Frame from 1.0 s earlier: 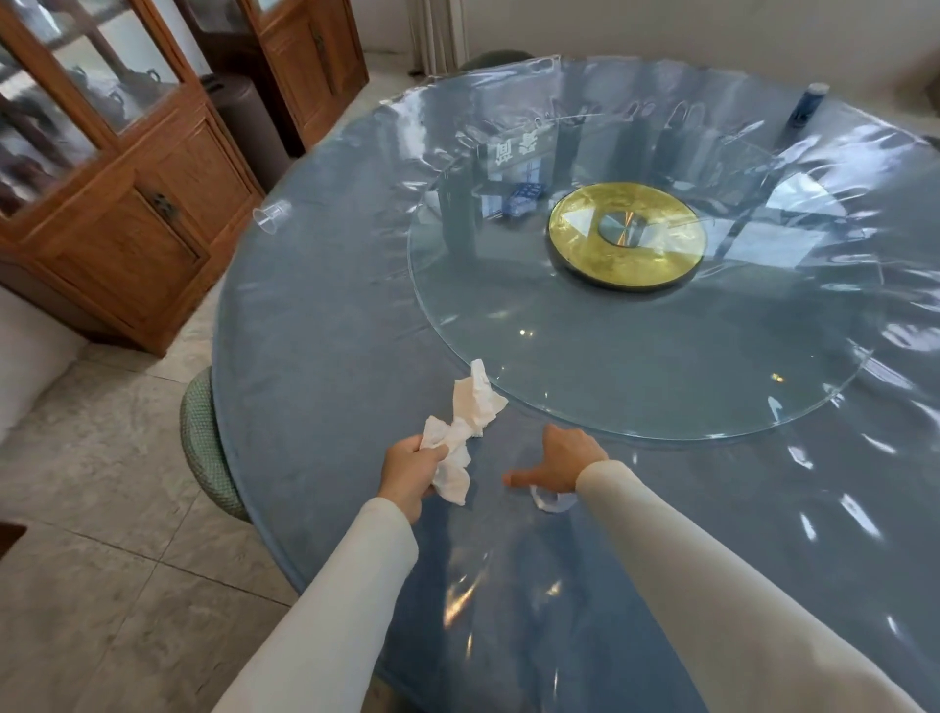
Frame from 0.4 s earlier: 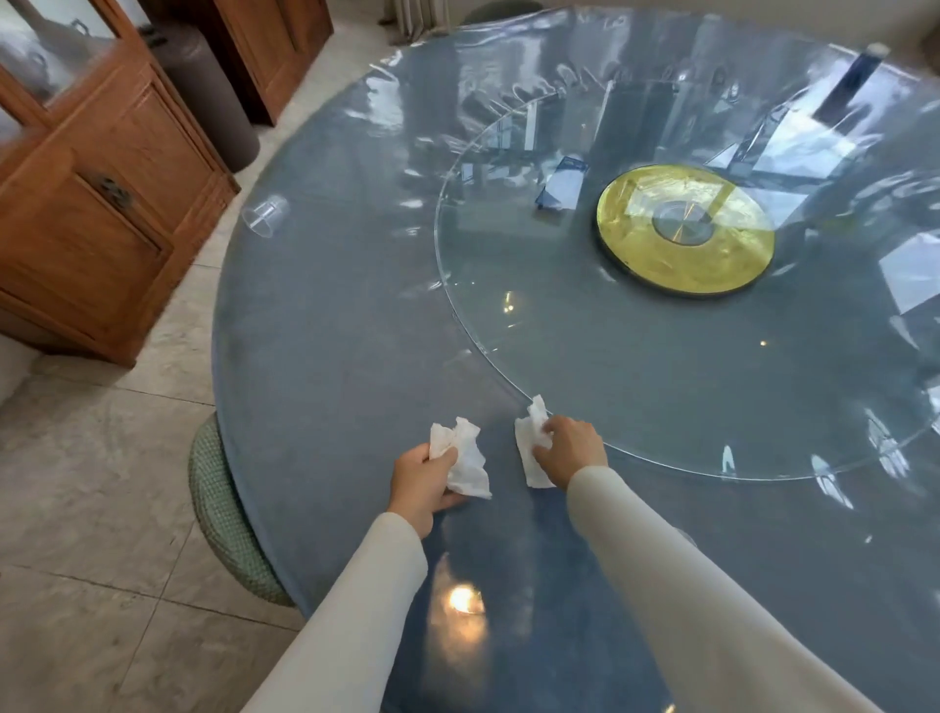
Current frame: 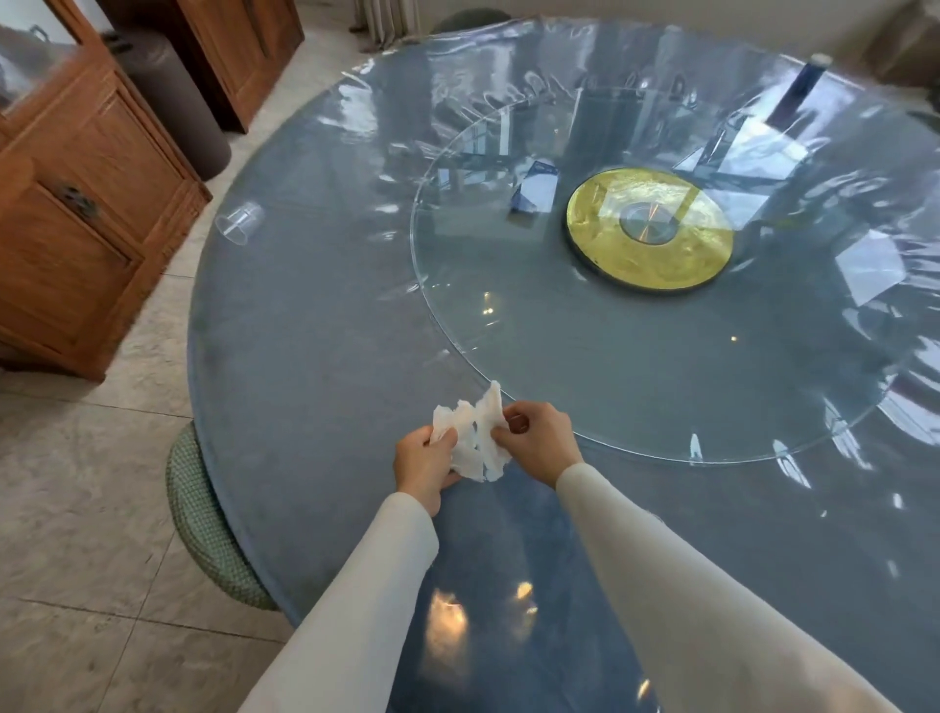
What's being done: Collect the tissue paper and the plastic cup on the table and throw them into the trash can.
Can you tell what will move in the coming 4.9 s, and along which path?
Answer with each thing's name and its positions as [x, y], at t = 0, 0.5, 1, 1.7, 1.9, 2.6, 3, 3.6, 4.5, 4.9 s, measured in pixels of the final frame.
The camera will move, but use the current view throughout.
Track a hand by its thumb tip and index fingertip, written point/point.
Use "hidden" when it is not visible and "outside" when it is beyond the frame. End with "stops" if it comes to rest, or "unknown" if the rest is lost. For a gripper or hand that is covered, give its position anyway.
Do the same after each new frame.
crumpled white tissue: [457, 438] [551, 462] [502, 548] [122, 580] outside outside [31, 205] [145, 124] [288, 139] [290, 155]
crumpled white tissue: [491, 431] [595, 477] [534, 568] [117, 594] outside outside outside [106, 100] [262, 110] [262, 127]
clear plastic cup: [643, 554] [643, 554] [624, 540] [236, 506] [103, 487] [35, 278] [87, 178] [209, 146] [312, 183] [306, 175]
left hand: [453, 437]/[459, 435] [570, 476]/[568, 467] [509, 561]/[499, 536] [129, 592]/[117, 575] outside outside [28, 211]/[26, 199] [141, 127]/[146, 118] [287, 139]/[290, 134] [288, 155]/[291, 150]
right hand: [500, 433]/[497, 428] [579, 505]/[568, 489] [617, 567]/[611, 507] [232, 543]/[252, 467] [107, 522]/[138, 449] [13, 307]/[61, 261] [64, 203]/[115, 175] [191, 155]/[233, 148] [286, 178]/[347, 190] [208, 179]/[274, 221]

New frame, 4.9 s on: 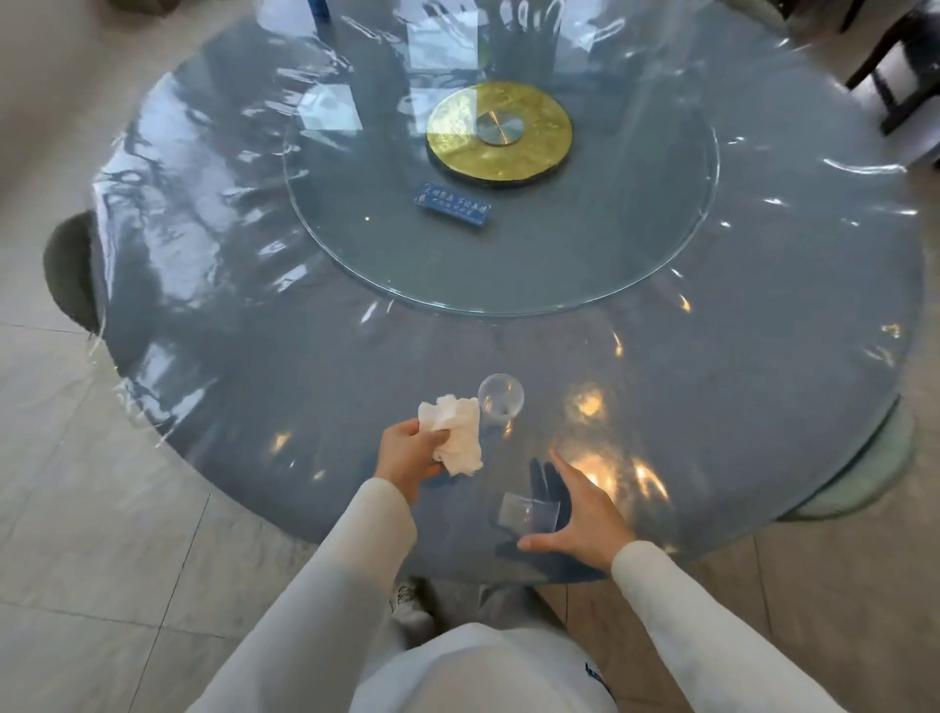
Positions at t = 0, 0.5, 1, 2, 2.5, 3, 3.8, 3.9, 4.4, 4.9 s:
crumpled white tissue: [451, 432] [446, 433] [420, 412] [332, 381] outside outside outside outside outside outside
crumpled white tissue: [463, 437] [458, 439] [433, 416] [347, 381] outside outside outside outside outside outside
clear plastic cup: [501, 397] [501, 397] [497, 395] [410, 365] [65, 458] outside outside outside outside [20, 84]
clear plastic cup: [529, 516] [535, 463] [502, 389] [418, 354] [75, 443] outside outside outside outside [23, 75]
left hand: [444, 440]/[448, 428] [439, 438]/[442, 424] [414, 422]/[422, 408] [328, 394]/[330, 378] outside outside outside outside outside outside
right hand: [516, 543]/[549, 450] [530, 496]/[559, 442] [484, 418]/[504, 368] [400, 380]/[417, 339] [40, 498]/[73, 436] outside outside outside outside outside/[41, 74]

